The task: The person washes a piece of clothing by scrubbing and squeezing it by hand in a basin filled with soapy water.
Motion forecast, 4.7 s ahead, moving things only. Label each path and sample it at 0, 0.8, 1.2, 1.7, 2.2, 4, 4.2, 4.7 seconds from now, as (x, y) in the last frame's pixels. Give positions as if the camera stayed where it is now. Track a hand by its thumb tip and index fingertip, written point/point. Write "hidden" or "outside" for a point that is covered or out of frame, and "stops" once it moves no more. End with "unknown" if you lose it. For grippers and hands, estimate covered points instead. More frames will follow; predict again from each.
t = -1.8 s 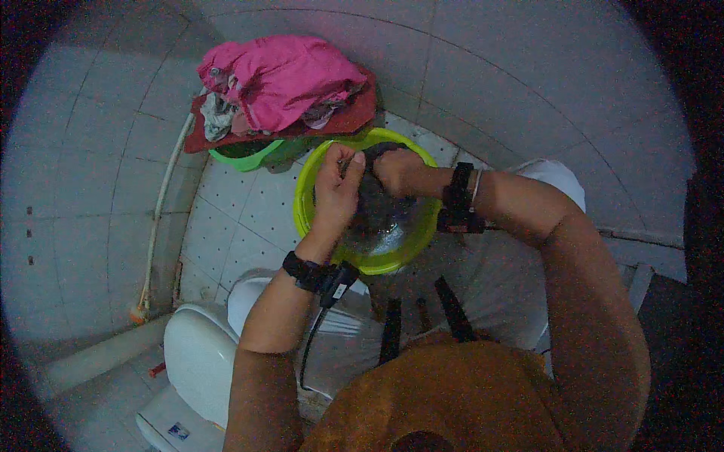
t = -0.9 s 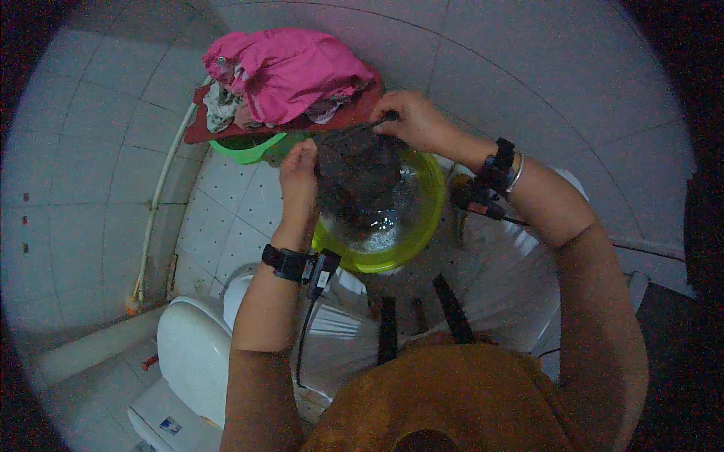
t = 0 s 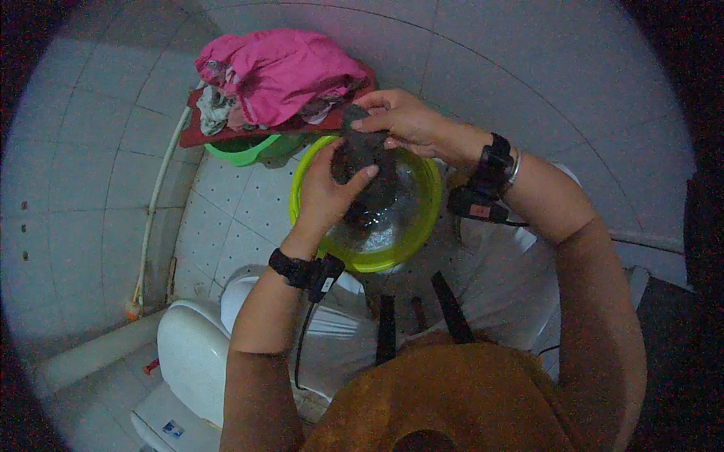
dark grey wet garment: (366, 164) (358, 173) (359, 179) (362, 186) (364, 194) (371, 193) (386, 197) (358, 198)
left hand: (365, 166)/(347, 144) (306, 170)/(307, 155) (339, 155)/(341, 144) (322, 164)/(316, 155) (359, 228)/(345, 196) (385, 227)/(385, 218) (374, 220)/(370, 217) (318, 181)/(323, 176)
right hand: (355, 127)/(347, 114) (392, 119)/(386, 114) (363, 160)/(341, 149) (365, 165)/(356, 141) (378, 204)/(365, 194) (352, 196)/(361, 180) (367, 194)/(366, 181) (361, 195)/(349, 179)

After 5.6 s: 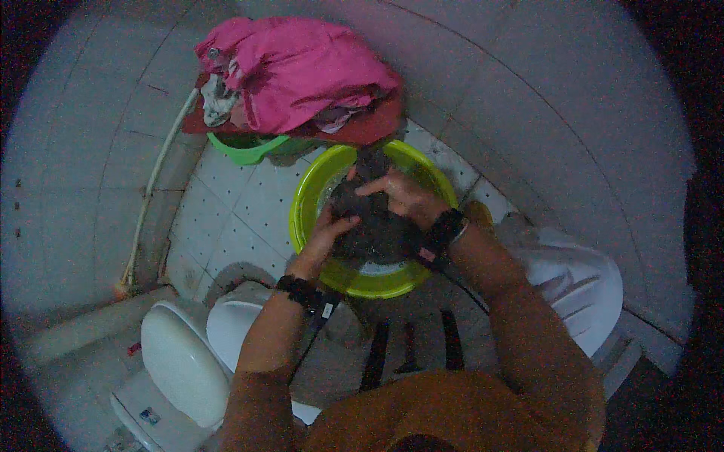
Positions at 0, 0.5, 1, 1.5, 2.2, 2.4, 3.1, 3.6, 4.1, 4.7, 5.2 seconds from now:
dark grey wet garment: (369, 215) (363, 217) (362, 199) (369, 230) (364, 225) (353, 231) (364, 219) (350, 216) (361, 222) (360, 233) (354, 246)
left hand: (353, 222)/(352, 205) (340, 219)/(343, 194) (376, 235)/(361, 202) (352, 232)/(341, 203) (327, 199)/(340, 191) (324, 201)/(340, 200) (335, 185)/(333, 181) (346, 179)/(341, 177) (361, 176)/(355, 168) (357, 239)/(348, 222) (360, 212)/(351, 204)
right hand: (366, 194)/(358, 174) (362, 195)/(351, 178) (346, 159)/(331, 156) (378, 214)/(373, 192) (331, 216)/(341, 196) (335, 191)/(343, 179) (370, 175)/(377, 154) (361, 247)/(350, 236) (275, 362)/(278, 352) (275, 416)/(272, 410) (282, 430)/(271, 422)

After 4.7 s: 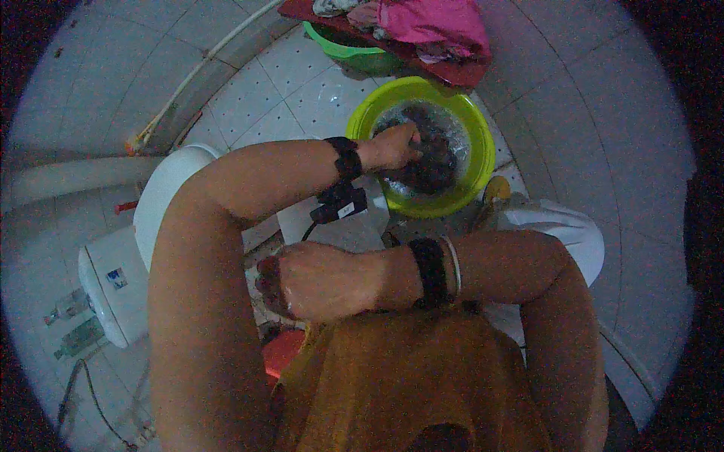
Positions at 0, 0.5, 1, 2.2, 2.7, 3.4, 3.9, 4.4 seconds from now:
dark grey wet garment: (421, 156) (415, 164) (410, 160) (415, 154) (415, 154) (415, 154) (415, 154) (404, 164)
left hand: (418, 160)/(413, 143) (433, 137)/(425, 129) (410, 133)/(419, 123) (46, 365)/(47, 345) unknown
right hand: (298, 296)/(294, 290) (307, 310)/(298, 298) (312, 273)/(307, 260) (275, 326)/(254, 320) outside/(231, 439) (245, 293)/(270, 307) (409, 235)/(404, 233) (412, 153)/(418, 129)

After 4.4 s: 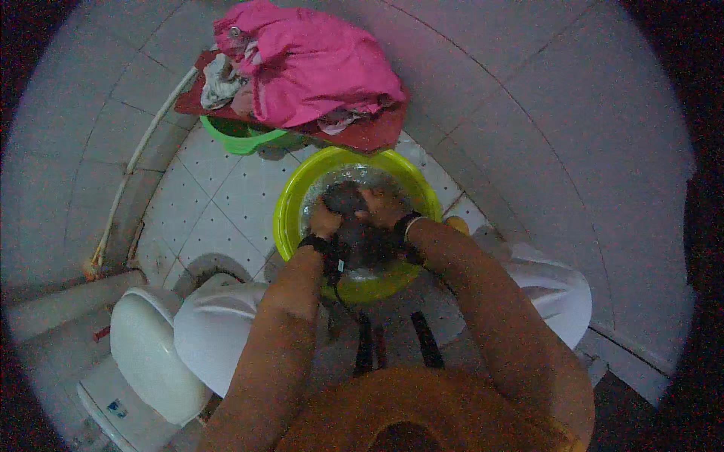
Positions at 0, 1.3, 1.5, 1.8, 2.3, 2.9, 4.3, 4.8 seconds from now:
dark grey wet garment: (359, 226) (340, 216) (353, 209) (342, 211) (349, 220) (349, 211) (349, 209) (370, 194)
left hand: (342, 211)/(326, 195) (328, 177)/(334, 176) (330, 168)/(340, 164) (312, 169)/(319, 161) (348, 184)/(346, 181) (341, 190)/(344, 177) (331, 178)/(335, 164) (376, 220)/(372, 191)
right hand: (363, 214)/(363, 186) (343, 208)/(338, 202) (378, 183)/(381, 176) (373, 203)/(374, 195) (367, 207)/(361, 204) (375, 200)/(379, 178) (377, 194)/(373, 179) (384, 162)/(390, 162)

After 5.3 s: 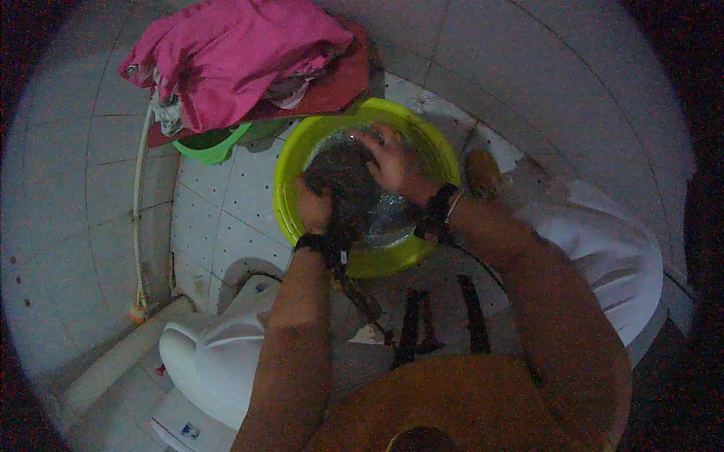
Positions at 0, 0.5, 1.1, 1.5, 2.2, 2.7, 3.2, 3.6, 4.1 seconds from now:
dark grey wet garment: (345, 183) (353, 192) (353, 178) (355, 179) (342, 198) (334, 186) (329, 183) (333, 189) (341, 192)
left hand: (324, 190)/(303, 171) (322, 183)/(325, 166) (326, 153)/(346, 145) (334, 152)/(345, 147) (336, 193)/(328, 171) (306, 159)/(318, 152) (295, 150)/(315, 145) (305, 148)/(321, 143) (330, 186)/(325, 169)
right hand: (370, 163)/(363, 133) (380, 181)/(380, 163) (342, 138)/(346, 122) (340, 135)/(343, 130) (361, 187)/(351, 170) (314, 180)/(312, 161) (304, 167)/(305, 154) (309, 159)/(312, 155) (349, 186)/(339, 166)

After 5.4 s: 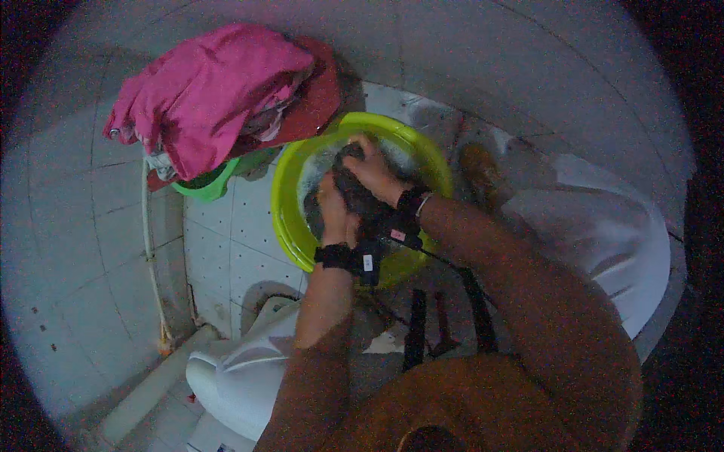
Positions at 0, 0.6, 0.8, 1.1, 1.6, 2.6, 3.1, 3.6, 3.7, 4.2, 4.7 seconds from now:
dark grey wet garment: (358, 194) (352, 212) (348, 208) (364, 211) (352, 187) (342, 193) (344, 197) (344, 197) (341, 201) (328, 182) (320, 202)
left hand: (315, 177)/(330, 168) (309, 178)/(322, 172) (323, 176)/(319, 170) (342, 200)/(334, 185) (296, 177)/(302, 167) (306, 179)/(327, 171) (313, 179)/(326, 170) (306, 170)/(319, 170) (311, 169)/(318, 172) (362, 196)/(349, 175) (317, 205)/(306, 191)
right hand: (332, 166)/(331, 155) (311, 186)/(309, 178) (339, 173)/(333, 155) (362, 206)/(348, 184) (365, 167)/(359, 152) (339, 164)/(332, 155) (320, 170)/(320, 161) (324, 161)/(322, 151) (335, 172)/(327, 152) (317, 173)/(299, 158) (361, 173)/(347, 152)

